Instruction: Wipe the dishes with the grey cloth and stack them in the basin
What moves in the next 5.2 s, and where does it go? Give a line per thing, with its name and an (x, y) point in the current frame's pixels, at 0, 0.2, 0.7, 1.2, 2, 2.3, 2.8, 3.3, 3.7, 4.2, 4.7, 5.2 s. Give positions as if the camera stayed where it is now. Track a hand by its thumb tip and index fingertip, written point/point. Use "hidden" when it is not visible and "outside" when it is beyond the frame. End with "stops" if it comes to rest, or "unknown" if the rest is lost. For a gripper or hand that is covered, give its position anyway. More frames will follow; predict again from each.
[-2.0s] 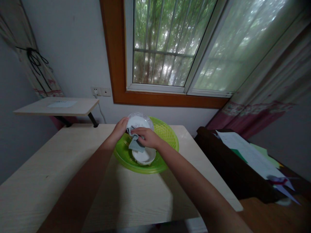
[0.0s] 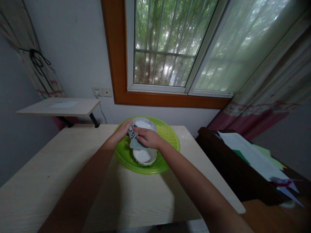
white plate with patterned rim: (143, 131) (142, 131) (139, 126) (139, 126) (142, 129) (139, 126) (141, 127) (141, 130) (138, 125) (142, 130) (141, 128) (138, 124)
grey cloth: (135, 138) (136, 132) (144, 129) (139, 140) (141, 127) (142, 129) (136, 139) (141, 128) (140, 134) (132, 139) (141, 126) (140, 140)
left hand: (132, 120)/(135, 122) (133, 121)/(136, 121) (128, 118)/(131, 120) (128, 118)/(131, 120) (132, 120)/(135, 121) (128, 118)/(131, 121) (128, 119)/(131, 122) (132, 120)/(135, 122) (127, 117)/(130, 121) (130, 119)/(133, 121) (131, 119)/(135, 120) (126, 117)/(129, 117)
right hand: (136, 137)/(130, 133) (137, 134)/(135, 125) (148, 129)/(148, 127) (141, 137)/(137, 136) (145, 128)/(142, 122) (146, 128)/(147, 127) (139, 137)/(132, 135) (145, 128)/(142, 123) (144, 132)/(145, 131) (136, 139)/(130, 136) (145, 127)/(143, 122) (142, 135)/(144, 135)

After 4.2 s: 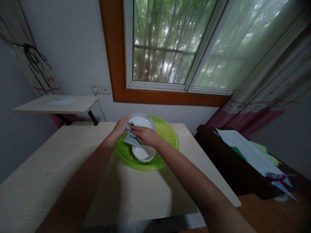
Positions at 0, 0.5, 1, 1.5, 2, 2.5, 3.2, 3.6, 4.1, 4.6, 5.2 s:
white plate with patterned rim: (141, 127) (140, 126) (138, 122) (141, 128) (141, 128) (140, 127) (139, 124) (140, 124) (143, 120) stops
grey cloth: (131, 137) (141, 124) (139, 138) (134, 134) (141, 123) (146, 126) (146, 126) (146, 124) (149, 121) (145, 123) (146, 123)
right hand: (136, 136)/(129, 133) (144, 125)/(142, 119) (141, 133)/(143, 132) (137, 135)/(130, 129) (142, 127)/(142, 118) (152, 122)/(153, 121) (150, 124)/(151, 127) (151, 122)/(150, 124) (154, 118)/(154, 121) (150, 120)/(149, 121) (151, 120)/(149, 121)

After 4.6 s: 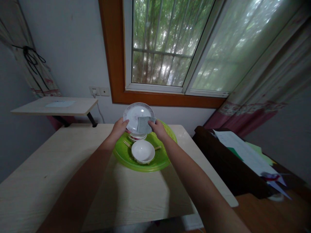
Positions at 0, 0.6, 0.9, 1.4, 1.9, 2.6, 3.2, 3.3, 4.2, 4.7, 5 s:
white plate with patterned rim: (139, 119) (140, 120) (141, 122) (143, 121) (142, 120) (138, 121) (141, 119) (141, 119) (141, 121) (140, 125) (139, 133)
grey cloth: (144, 125) (145, 125) (148, 124) (149, 123) (147, 126) (144, 130) (144, 128) (144, 128) (145, 126) (145, 132) (148, 138)
left hand: (129, 121)/(130, 120) (131, 122)/(131, 121) (133, 124)/(133, 124) (133, 123)/(133, 122) (132, 126)/(132, 121) (127, 120)/(127, 117) (133, 123)/(132, 118) (135, 125)/(132, 117) (132, 124)/(131, 118) (132, 128)/(130, 119) (132, 133)/(135, 122)

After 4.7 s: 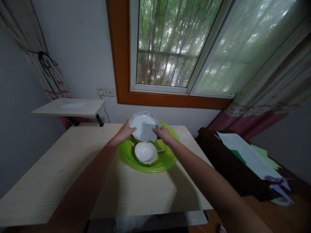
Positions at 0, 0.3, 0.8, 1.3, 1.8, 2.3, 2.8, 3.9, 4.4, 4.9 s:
white plate with patterned rim: (144, 126) (143, 134) (145, 126) (147, 133) (144, 126) (148, 134) (145, 127) (148, 127) (147, 123) (141, 126)
grey cloth: (149, 132) (152, 138) (149, 135) (156, 138) (147, 135) (156, 139) (148, 135) (156, 132) (154, 125) (148, 129)
left hand: (137, 128)/(135, 120) (137, 133)/(139, 122) (138, 130)/(138, 124) (140, 134)/(140, 126) (138, 131)/(135, 123) (140, 137)/(140, 127) (138, 129)/(136, 123) (134, 124)/(132, 121) (136, 123)/(139, 126) (132, 120)/(137, 124)
right hand: (152, 129)/(153, 129) (152, 132)/(154, 134) (152, 131)/(152, 130) (156, 132)/(156, 133) (150, 132)/(149, 130) (156, 133)/(156, 134) (152, 132)/(151, 129) (159, 124)/(159, 125) (159, 122)/(158, 118) (150, 128)/(148, 124)

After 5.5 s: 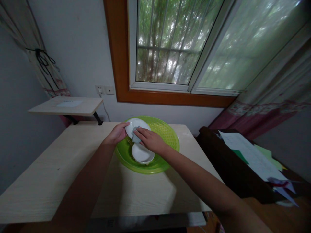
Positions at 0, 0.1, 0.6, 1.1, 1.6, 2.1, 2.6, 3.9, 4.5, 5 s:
white plate with patterned rim: (138, 130) (139, 130) (139, 131) (140, 133) (140, 132) (138, 128) (137, 128) (134, 124) (137, 127) (133, 123)
grey cloth: (137, 135) (136, 136) (145, 130) (141, 129) (150, 131) (137, 130) (144, 127) (144, 126) (143, 126) (140, 129)
left hand: (130, 124)/(135, 123) (131, 125)/(135, 124) (132, 125)/(135, 123) (134, 128)/(136, 124) (132, 126)/(134, 125) (129, 123)/(131, 122) (128, 123)/(129, 122) (124, 120)/(125, 120) (129, 123)/(130, 122) (122, 120)/(123, 119)
right hand: (139, 142)/(134, 133) (140, 141)/(133, 134) (149, 127)/(145, 119) (143, 130)/(140, 120) (151, 124)/(149, 120) (140, 138)/(134, 128) (146, 133)/(143, 125) (146, 131)/(143, 124) (145, 131)/(142, 123) (144, 135)/(138, 127)

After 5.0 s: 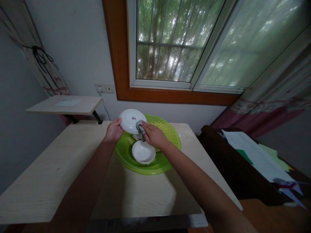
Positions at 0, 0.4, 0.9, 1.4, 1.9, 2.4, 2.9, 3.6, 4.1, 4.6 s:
white plate with patterned rim: (133, 122) (131, 119) (135, 123) (134, 122) (130, 122) (130, 122) (131, 123) (130, 123) (132, 125) (139, 132)
grey cloth: (140, 128) (141, 129) (149, 124) (148, 124) (139, 126) (142, 124) (144, 124) (136, 129) (141, 123) (146, 121)
left hand: (122, 118)/(123, 118) (120, 118)/(119, 118) (123, 120)/(124, 119) (123, 119)/(123, 120) (118, 121)/(120, 119) (117, 121)/(118, 119) (118, 121)/(119, 120) (116, 121)/(120, 117) (119, 122)/(122, 120) (128, 129)/(131, 126)
right hand: (144, 134)/(138, 126) (145, 135)/(139, 129) (150, 125)/(148, 119) (149, 126)/(146, 122) (143, 135)/(137, 127) (145, 132)/(141, 124) (147, 130)/(143, 122) (139, 143)/(131, 132) (146, 128)/(144, 116) (151, 124)/(147, 116)

